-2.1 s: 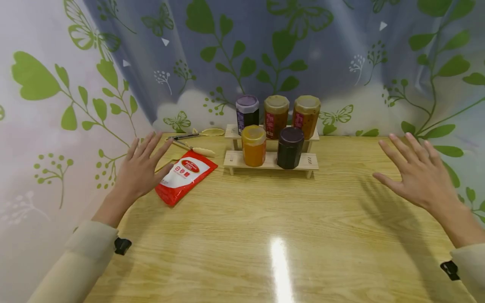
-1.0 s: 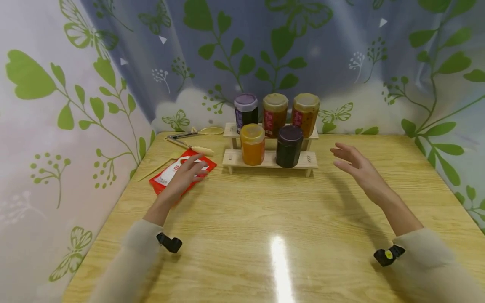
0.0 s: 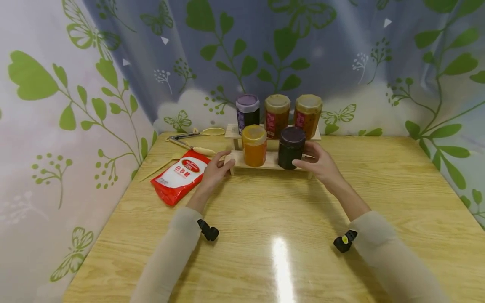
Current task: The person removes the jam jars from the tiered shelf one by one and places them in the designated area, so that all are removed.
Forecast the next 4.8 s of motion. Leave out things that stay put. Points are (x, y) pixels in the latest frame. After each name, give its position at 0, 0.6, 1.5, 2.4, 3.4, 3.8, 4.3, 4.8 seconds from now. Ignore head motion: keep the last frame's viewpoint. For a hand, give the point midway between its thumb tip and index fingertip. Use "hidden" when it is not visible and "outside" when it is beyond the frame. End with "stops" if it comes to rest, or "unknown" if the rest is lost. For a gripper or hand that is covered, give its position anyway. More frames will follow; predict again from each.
dark jam jar with dark purple lid: (291, 148) (291, 148) (300, 147) (350, 137) (355, 147) stops
right hand: (294, 152) (288, 149) (295, 149) (342, 138) (349, 146) (349, 148) (357, 139) (360, 127)

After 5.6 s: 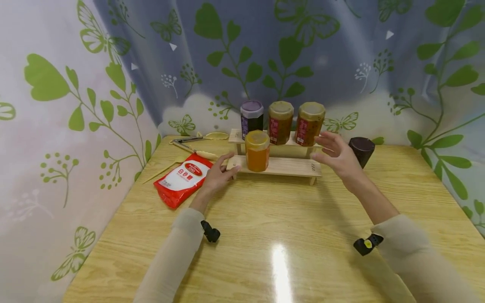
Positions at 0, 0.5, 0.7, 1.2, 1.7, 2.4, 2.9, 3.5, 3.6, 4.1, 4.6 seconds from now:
orange jam jar with yellow lid: (257, 151) (257, 151) (257, 151) (257, 151) (257, 151) (271, 152) (316, 145) (388, 135) (396, 136) (406, 151) (403, 158)
right hand: (313, 143) (283, 152) (276, 154) (261, 151) (257, 149) (270, 150) (313, 143) (378, 133) (384, 135) (395, 148) (393, 152)

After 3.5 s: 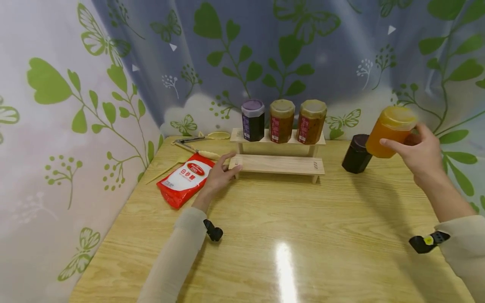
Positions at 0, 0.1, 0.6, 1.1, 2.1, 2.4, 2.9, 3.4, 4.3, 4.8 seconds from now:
orange jam jar with yellow lid: (390, 132) (399, 133) (410, 148) (406, 155) (399, 158) stops
right hand: (381, 130) (387, 132) (398, 145) (396, 149) (397, 152) (406, 137) (371, 124) (338, 120) (308, 122) (307, 123)

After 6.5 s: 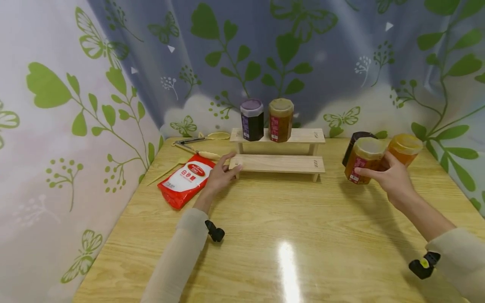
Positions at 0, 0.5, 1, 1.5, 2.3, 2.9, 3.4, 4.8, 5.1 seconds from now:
amber jam jar with pink label and gold lid: (365, 161) (361, 172) stops
amber jam jar with pink label and gold lid: (280, 120) (280, 120) (280, 120) (280, 120) (280, 120) (280, 120) (280, 120) (284, 123) (291, 123)
right hand: (356, 157) (354, 167) (354, 168) (360, 168) (362, 129) (323, 118) (300, 119) (280, 124) (287, 124)

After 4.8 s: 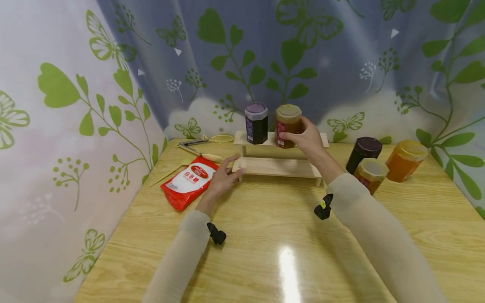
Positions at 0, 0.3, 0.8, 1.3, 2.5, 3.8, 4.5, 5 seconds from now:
amber jam jar with pink label and gold lid: (288, 126) (295, 127) (322, 121) (369, 123) (424, 180) (416, 185) stops
right hand: (284, 127) (291, 128) (316, 120) (359, 123) (416, 171) (418, 169) (398, 139) (348, 127)

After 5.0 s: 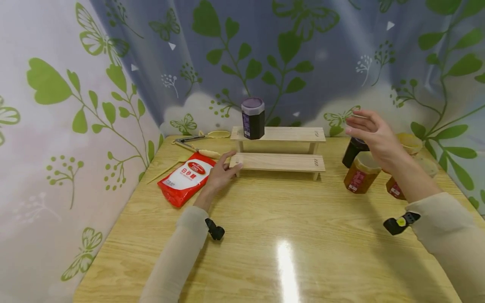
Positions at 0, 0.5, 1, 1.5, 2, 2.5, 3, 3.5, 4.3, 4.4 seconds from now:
dark jam jar with lilac lid and label: (253, 119) (253, 119) (253, 119) (254, 118) (254, 120) (257, 123) (277, 120) (329, 118) (402, 158) (405, 165)
right hand: (345, 121) (303, 118) (272, 117) (256, 117) (253, 119) (255, 122) (273, 118) (323, 116) (393, 153) (396, 158)

